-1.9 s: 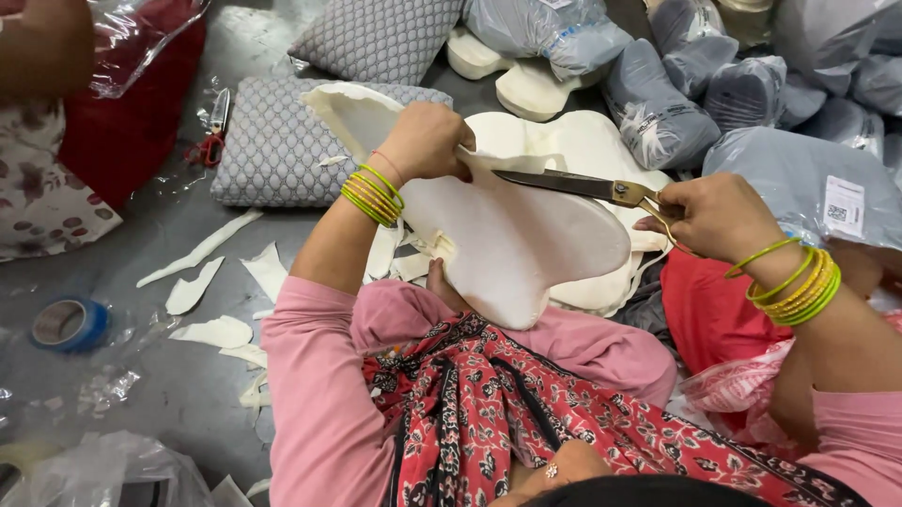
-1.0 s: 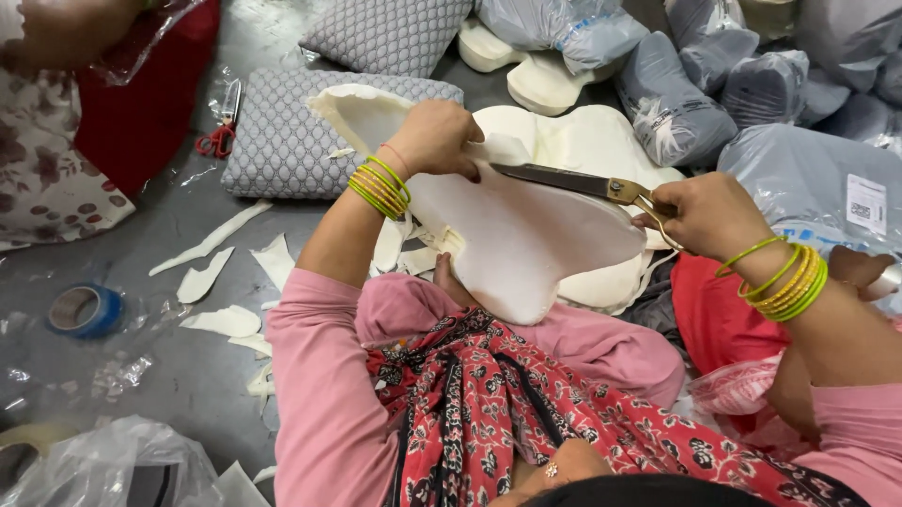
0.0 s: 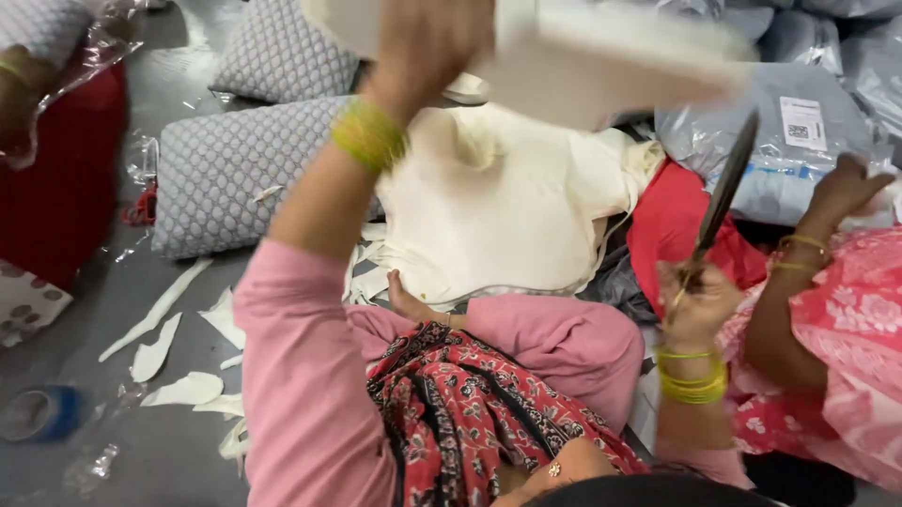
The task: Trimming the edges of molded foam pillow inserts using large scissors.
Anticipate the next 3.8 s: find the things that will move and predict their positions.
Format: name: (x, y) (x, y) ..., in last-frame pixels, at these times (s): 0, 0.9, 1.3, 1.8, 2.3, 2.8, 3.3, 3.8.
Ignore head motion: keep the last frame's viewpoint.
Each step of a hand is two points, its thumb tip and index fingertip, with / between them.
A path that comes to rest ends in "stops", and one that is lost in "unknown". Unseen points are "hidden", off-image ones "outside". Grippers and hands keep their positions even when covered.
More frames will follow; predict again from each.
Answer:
large brass-handled scissors: (708, 232) (560, 240) (564, 251) (534, 271) (544, 294) (548, 290) (522, 282) (521, 281)
white molded foam pillow insert: (557, 54) (481, 173) (491, 173) (475, 157) (469, 174) stops
left hand: (482, 62)/(469, 48) (405, 195)/(383, 186) (436, 269)/(454, 267) (409, 204)/(413, 210) (475, 268)/(471, 269) (466, 275)/(468, 278) (468, 284)/(467, 284) (466, 285)/(463, 284)
right hand: (657, 263)/(667, 271) (545, 274)/(551, 281) (544, 279)/(551, 287) (530, 303)/(531, 305) (565, 326)/(570, 324) (573, 313)/(588, 314) (545, 303)/(553, 304) (543, 304)/(559, 299)

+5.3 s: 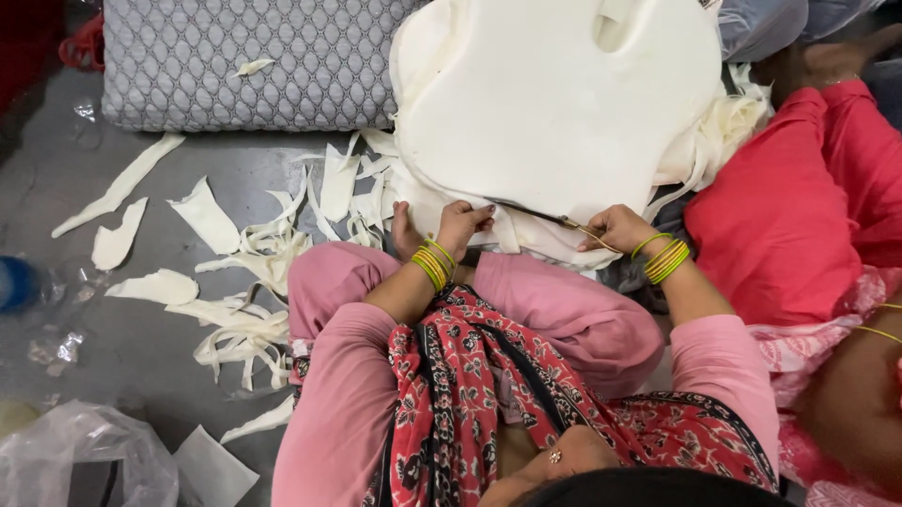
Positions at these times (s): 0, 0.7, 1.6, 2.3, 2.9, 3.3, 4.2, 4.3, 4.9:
large brass-handled scissors: (561, 221) (542, 213) (521, 207) (503, 211) (492, 211) (491, 208) (464, 199) (463, 196) (450, 189)
left hand: (492, 207)/(488, 212) (490, 209)/(484, 213) (479, 199)/(477, 206) (441, 176)/(443, 176) (444, 169)/(446, 171) (440, 151)/(439, 157) stops
right hand: (580, 251)/(596, 246) (563, 243)/(582, 235) (536, 233)/(552, 232) (517, 238)/(533, 244) (493, 239)/(505, 246) (494, 239)/(506, 247) (465, 228)/(471, 246) (462, 226)/(467, 245) (445, 212)/(452, 236)

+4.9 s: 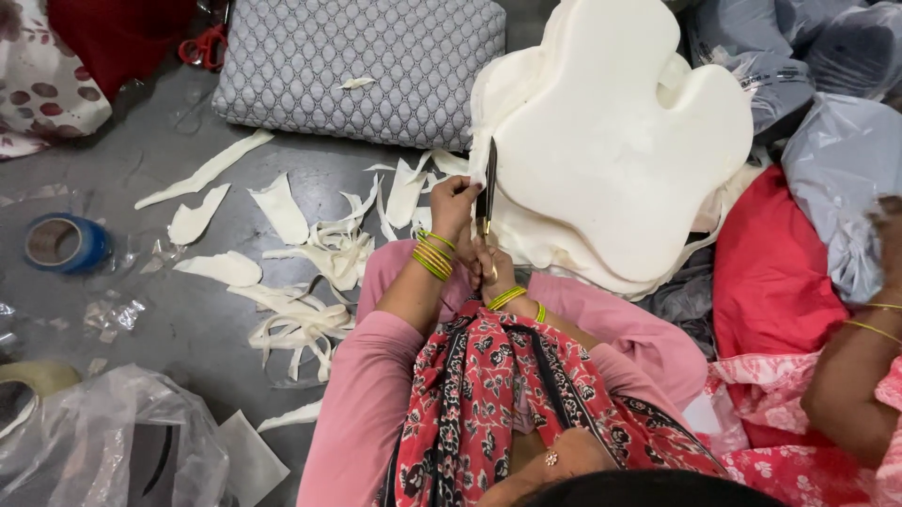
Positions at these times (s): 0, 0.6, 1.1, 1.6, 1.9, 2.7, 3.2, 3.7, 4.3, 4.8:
large brass-handled scissors: (485, 214) (480, 198) (612, 261) (652, 279) (693, 300) (627, 273) (546, 285) (534, 273) (525, 246) (525, 238)
white molded foam pillow insert: (617, 141) (617, 141) (616, 140) (707, 133) (791, 120) (644, 115) (618, 96) stops
left hand: (479, 185)/(478, 185) (473, 184)/(472, 180) (522, 127)/(486, 94) (613, 116)/(619, 91) (690, 130)/(705, 77) (512, 213)/(503, 210) (511, 195)/(493, 185) (516, 199)/(509, 204) stops
right hand: (478, 235)/(480, 259) (472, 215)/(468, 234) (601, 288)/(586, 300) (622, 297)/(613, 303) (651, 311)/(646, 313) (611, 301)/(610, 303) (553, 308)/(545, 325) (537, 299)/(532, 315) (514, 271)/(513, 284) (515, 262)/(515, 280)

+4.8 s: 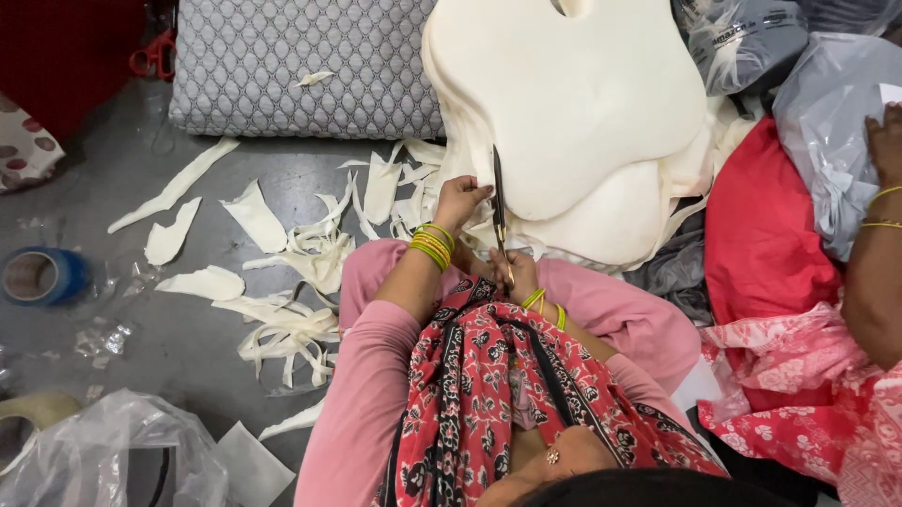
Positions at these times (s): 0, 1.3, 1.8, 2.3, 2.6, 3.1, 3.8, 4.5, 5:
large brass-handled scissors: (499, 225) (507, 200) (506, 199) (517, 207) (513, 198) (512, 176) (516, 179) (544, 215) (627, 220)
white molded foam pillow insert: (567, 92) (567, 92) (567, 92) (567, 92) (567, 92) (567, 92) (567, 92) (567, 92) (591, 64)
left hand: (491, 188)/(488, 192) (487, 130)/(487, 135) (482, 129)/(482, 133) (477, 119)/(476, 119) (478, 121)/(476, 122) (475, 123)/(475, 125) (478, 122)/(476, 124) (469, 123)/(459, 117) (539, 117)/(529, 104)
right hand: (491, 250)/(493, 269) (500, 221)/(505, 242) (495, 224)/(504, 241) (516, 234)/(524, 252) (514, 220)/(522, 240) (512, 198)/(526, 217) (511, 200)/(527, 220) (546, 250)/(564, 259) (601, 247)/(602, 260)

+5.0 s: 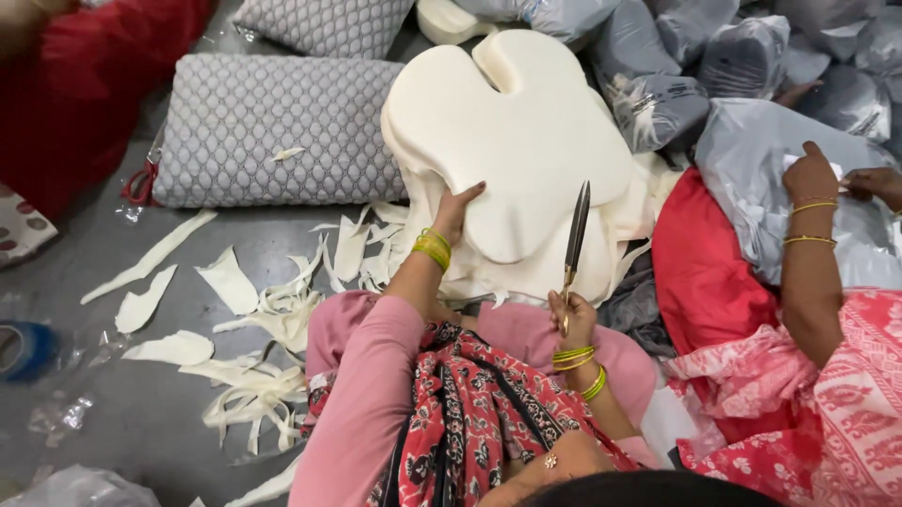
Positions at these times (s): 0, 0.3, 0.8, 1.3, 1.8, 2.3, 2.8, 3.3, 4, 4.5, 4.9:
large brass-handled scissors: (569, 268) (588, 272) (692, 322) (568, 281) (562, 273) (584, 274) (591, 227) (598, 238) (611, 252) (614, 251) (619, 254)
white molded foam pillow insert: (510, 138) (532, 98) (547, 94) (502, 140) (502, 140) (518, 131) (519, 126) (520, 126) (537, 127) (548, 131) (553, 129)
long thin foam trimming strip: hidden (462, 78) (511, 31) (363, 163) (346, 142) stops
left hand: (482, 185)/(474, 176) (522, 111)/(514, 66) (451, 100)/(494, 67) (351, 197)/(343, 193) (405, 208)/(429, 215) (472, 182)/(482, 166) (531, 210)/(506, 172) (540, 221)/(511, 181) (573, 235)/(535, 170) (585, 245)/(547, 182) (581, 253)/(548, 190)
right hand: (551, 293)/(554, 306) (565, 292)/(566, 303) (634, 330)/(639, 331) (553, 311)/(562, 317) (546, 306)/(559, 308) (567, 302)/(603, 303) (580, 259)/(623, 249) (588, 266)/(626, 268) (597, 281)/(627, 291) (595, 279)/(628, 294) (603, 281)/(631, 294)

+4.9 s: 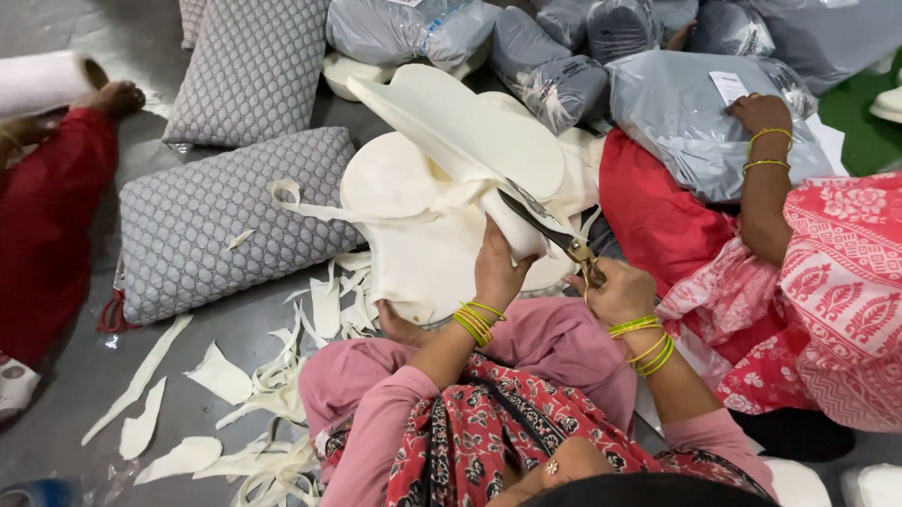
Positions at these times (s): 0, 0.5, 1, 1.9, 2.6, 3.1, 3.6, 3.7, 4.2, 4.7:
large brass-handled scissors: (572, 245) (568, 237) (533, 277) (532, 229) (522, 209) (498, 213) (508, 215) (507, 217) (513, 223) (515, 233)
white molded foam pillow insert: (472, 145) (470, 143) (463, 150) (434, 161) (415, 159) stops
left hand: (538, 255)/(484, 207) (537, 257)/(485, 212) (528, 253)/(492, 212) (452, 234)/(432, 213) (369, 212)/(357, 195) (368, 220)/(361, 205) (381, 219)/(373, 202) (386, 218)/(376, 202) (415, 231)/(393, 209) (440, 240)/(403, 214)
right hand: (566, 277)/(596, 280) (564, 268)/(597, 269) (571, 280)/(578, 282) (527, 241)/(563, 228) (513, 236)/(549, 204) (494, 232)/(528, 208) (507, 235)/(536, 221) (508, 234)/(536, 223) (512, 235)/(545, 233) (508, 256)/(542, 245)

